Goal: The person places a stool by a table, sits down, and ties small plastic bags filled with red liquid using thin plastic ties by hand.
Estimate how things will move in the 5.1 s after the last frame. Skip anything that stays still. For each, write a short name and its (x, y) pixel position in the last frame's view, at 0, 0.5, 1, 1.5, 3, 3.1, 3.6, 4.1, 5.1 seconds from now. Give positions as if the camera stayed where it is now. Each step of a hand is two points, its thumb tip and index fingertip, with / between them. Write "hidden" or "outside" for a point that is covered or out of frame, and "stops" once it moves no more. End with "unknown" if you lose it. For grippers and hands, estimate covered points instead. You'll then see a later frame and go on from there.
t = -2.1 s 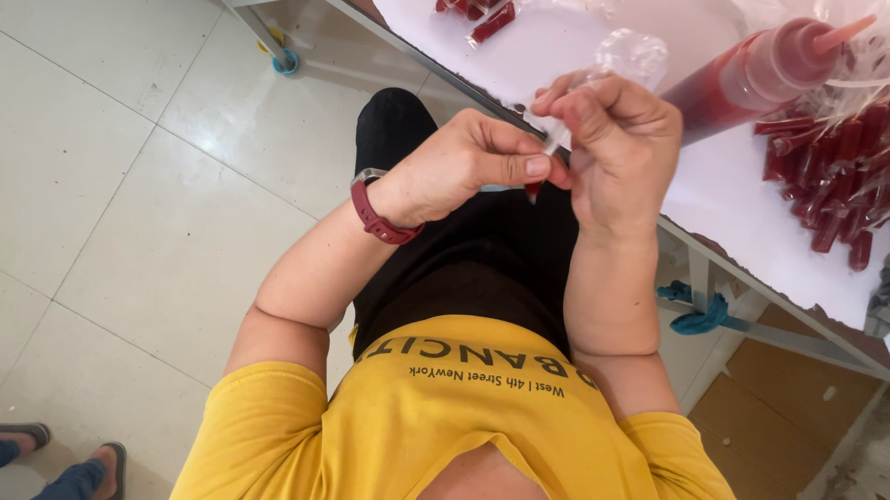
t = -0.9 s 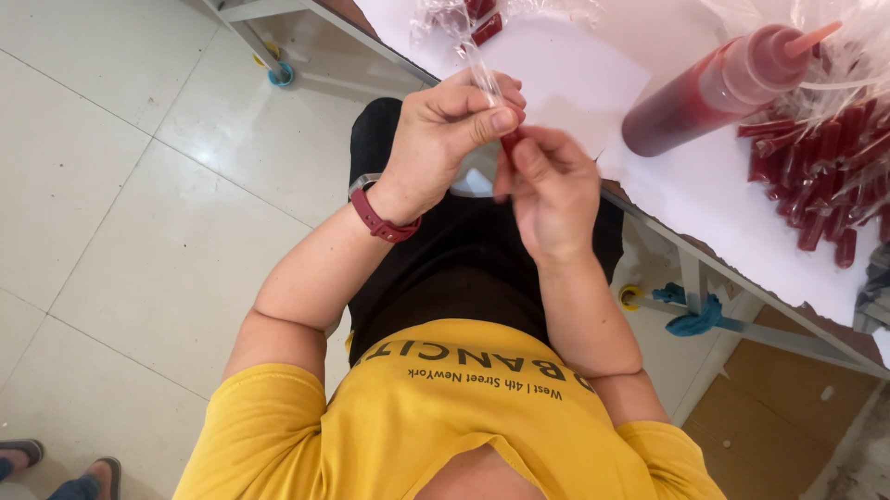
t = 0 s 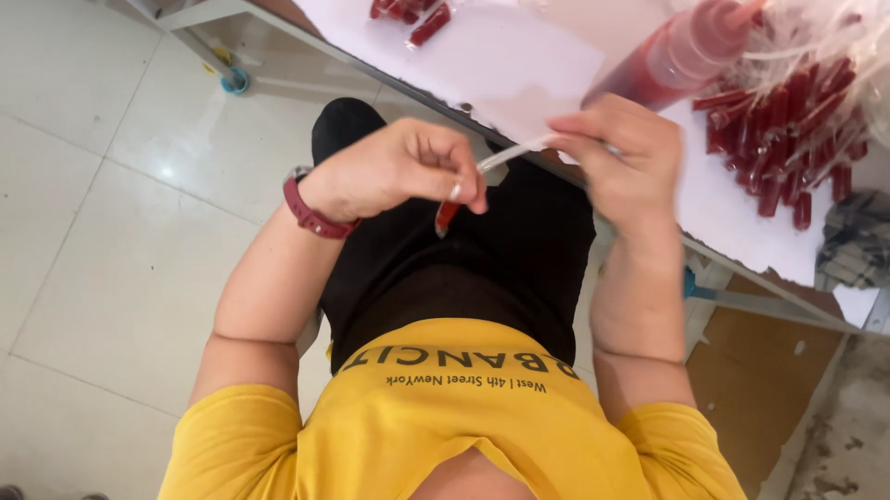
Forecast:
small plastic bag of red liquid: (449, 210) (454, 145) (449, 144) (469, 125) (528, 152) (527, 160) (481, 84) (473, 135) (496, 143)
left hand: (474, 190)/(473, 198) (447, 108)/(464, 111) (448, 116)/(465, 116) (462, 136)/(462, 125) (524, 161)/(498, 145) (524, 166)/(502, 147) (468, 78)/(470, 60) (470, 93)/(479, 70) (485, 96)/(464, 76)
right hand: (557, 142)/(561, 125) (476, 163)/(521, 130) (463, 138)/(471, 131) (480, 126)/(480, 117) (657, 82)/(642, 82) (712, 69)/(711, 55) (527, 146)/(511, 141) (485, 127)/(517, 98) (499, 115)/(494, 114)

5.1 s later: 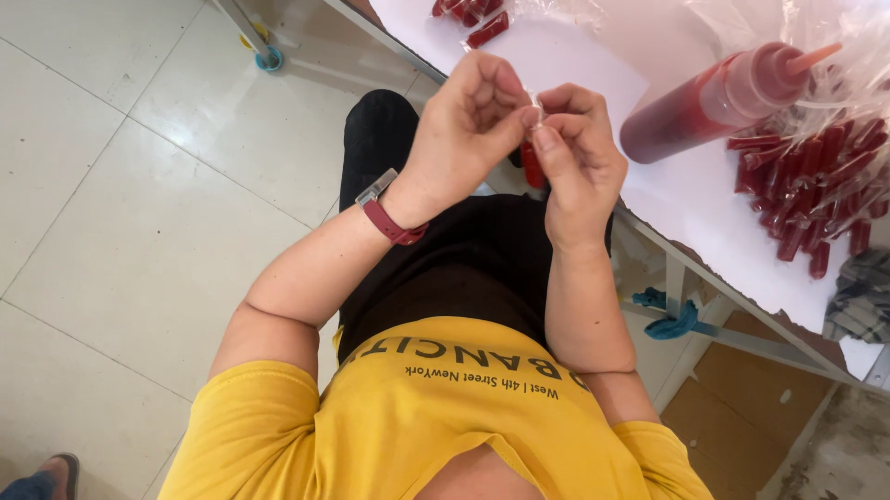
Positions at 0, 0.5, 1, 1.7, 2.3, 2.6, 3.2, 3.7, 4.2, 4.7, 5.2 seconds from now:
small plastic bag of red liquid: (533, 160) (518, 163) (504, 179) (605, 244) hidden hidden hidden hidden hidden hidden hidden
small plastic bag of red liquid: (487, 31) (487, 31) (487, 31) (487, 31) (487, 31) (487, 31) (485, 41) (480, 129) (533, 165) (536, 182) (548, 154)
left hand: (529, 114)/(514, 91) (521, 124)/(531, 125) (538, 145)/(554, 145) (589, 250)/(601, 233) (514, 127)/(523, 87) (423, 40)/(415, 13) (421, 34)/(421, 3) (493, 87)/(527, 76) (540, 139)/(570, 129) (551, 162)/(567, 163) (540, 129)/(558, 143)
right hand: (541, 134)/(536, 131) (547, 133)/(550, 122) (631, 149)/(621, 151) (793, 222)/(775, 219) unknown

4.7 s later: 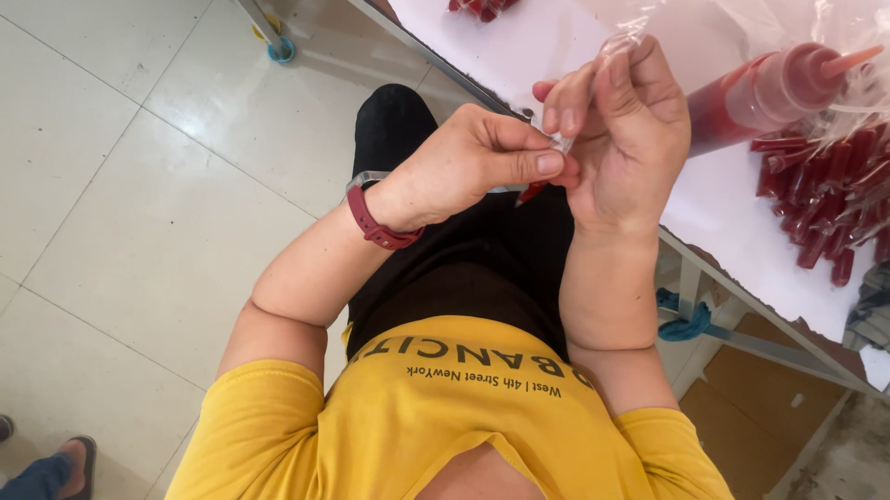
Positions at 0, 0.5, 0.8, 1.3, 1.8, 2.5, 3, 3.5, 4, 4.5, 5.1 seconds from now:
small plastic bag of red liquid: (535, 185) (549, 155) (530, 107) (524, 115) (526, 118) (510, 144) (534, 135) (455, 175) (507, 133) (530, 118) (555, 116)
left hand: (553, 161)/(570, 161) (541, 127)/(561, 141) (503, 74)/(519, 89) (512, 93)/(526, 105) (518, 95)/(532, 105) (527, 117)/(533, 119) (531, 136)/(533, 125) (496, 146)/(500, 155) (520, 94)/(535, 102) (524, 100)/(545, 102) (539, 121)/(541, 112)
right hand: (625, 55)/(598, 80) (659, 37)/(614, 51) (559, 111)/(503, 120) (530, 122)/(528, 105) (552, 118)/(514, 116) (538, 149)/(538, 133) (511, 196)/(501, 197) (603, 161)/(616, 154) (594, 154)/(642, 132) (533, 114)/(546, 112) (556, 131)/(561, 123)

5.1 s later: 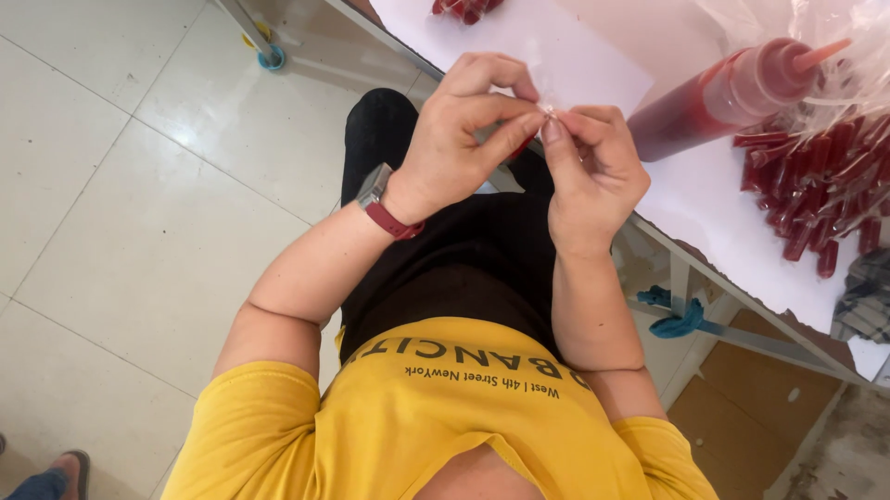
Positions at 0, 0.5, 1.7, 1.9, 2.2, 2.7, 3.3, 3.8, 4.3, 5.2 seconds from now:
small plastic bag of red liquid: (544, 117) (527, 158) (511, 102) (547, 187) (522, 132) (508, 144) (510, 157) (509, 165) (576, 236) hidden
left hand: (530, 123)/(532, 114) (509, 122)/(518, 148) (521, 87)/(525, 70) (527, 121)/(531, 113) (537, 104)/(541, 94) (518, 116)/(518, 100) (518, 108)/(508, 97) (545, 127)/(553, 128) (572, 241)/(570, 235) (469, 82)/(458, 97)
right hand: (547, 132)/(552, 124) (623, 167)/(605, 164) (552, 140)/(534, 142) (536, 142)/(517, 146) (594, 112)/(587, 84) (532, 129)/(536, 130) (547, 133)/(545, 132) (591, 139)/(591, 129) (723, 216)/(717, 216) outside

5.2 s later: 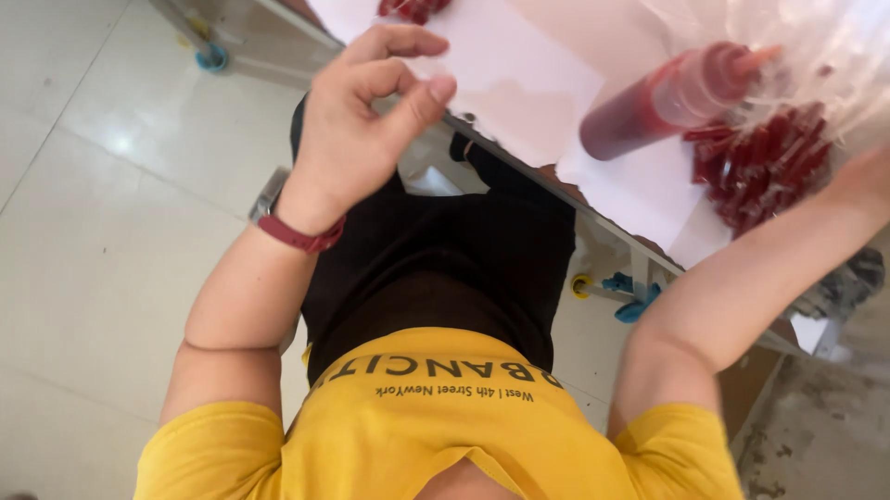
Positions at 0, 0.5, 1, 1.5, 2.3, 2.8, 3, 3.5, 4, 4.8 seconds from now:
small plastic bag of red liquid: hidden hidden (438, 26) (446, 160) (480, 167) (503, 198) (524, 169) (470, 113) (472, 145) (548, 235)
left hand: (442, 88)/(431, 102) (409, 46)/(422, 113) (381, 30)/(411, 15) (466, 117)/(481, 134) (485, 122)/(522, 128) (523, 167)/(541, 176) (520, 145)/(533, 156) (443, 86)/(451, 90) (475, 134)/(470, 124) (548, 219)/(560, 214)
right hand: outside/(888, 80) outside outside (474, 80)/(471, 76) (541, 72)/(520, 85) (595, 62)/(577, 75) (622, 60)/(586, 45) (480, 131)/(470, 93) (493, 135)/(461, 142) (542, 155)/(547, 155)

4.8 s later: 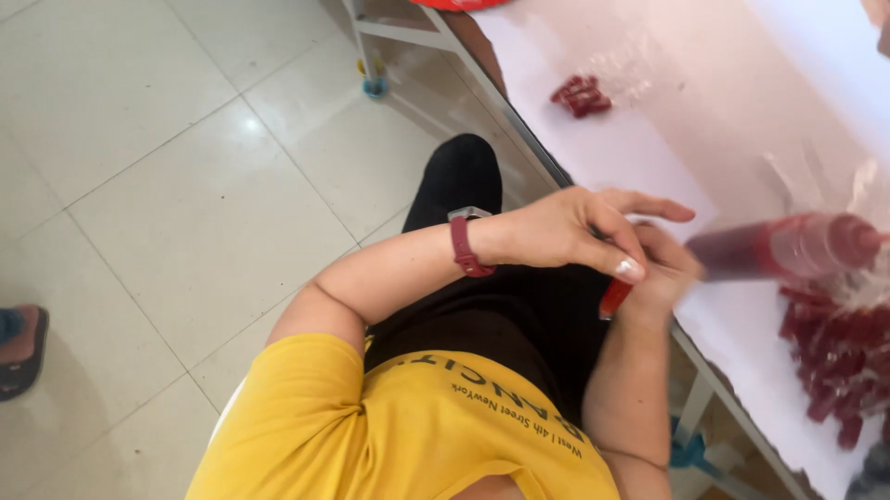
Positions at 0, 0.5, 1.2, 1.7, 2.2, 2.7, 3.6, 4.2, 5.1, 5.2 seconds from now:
small plastic bag of red liquid: (616, 293) (553, 197) (573, 186) (593, 204) (607, 197) (626, 197) (585, 204) (596, 238) (608, 147) (611, 144)
left hand: (627, 272)/(637, 272) (548, 193)/(555, 190) (576, 171)/(597, 177) (596, 195)/(596, 193) (606, 195)/(618, 191) (610, 206)/(612, 200) (602, 176)/(627, 177) (606, 224)/(576, 219) (611, 140)/(610, 130) (609, 150)/(610, 140)
right hand: (620, 228)/(623, 230) (675, 240)/(687, 224) (574, 191)/(583, 191) (595, 207)/(591, 198) (612, 201)/(617, 192) (619, 201)/(625, 201) (585, 247)/(590, 252) (698, 229)/(681, 225) (697, 214)/(690, 208) (617, 219)/(605, 216)

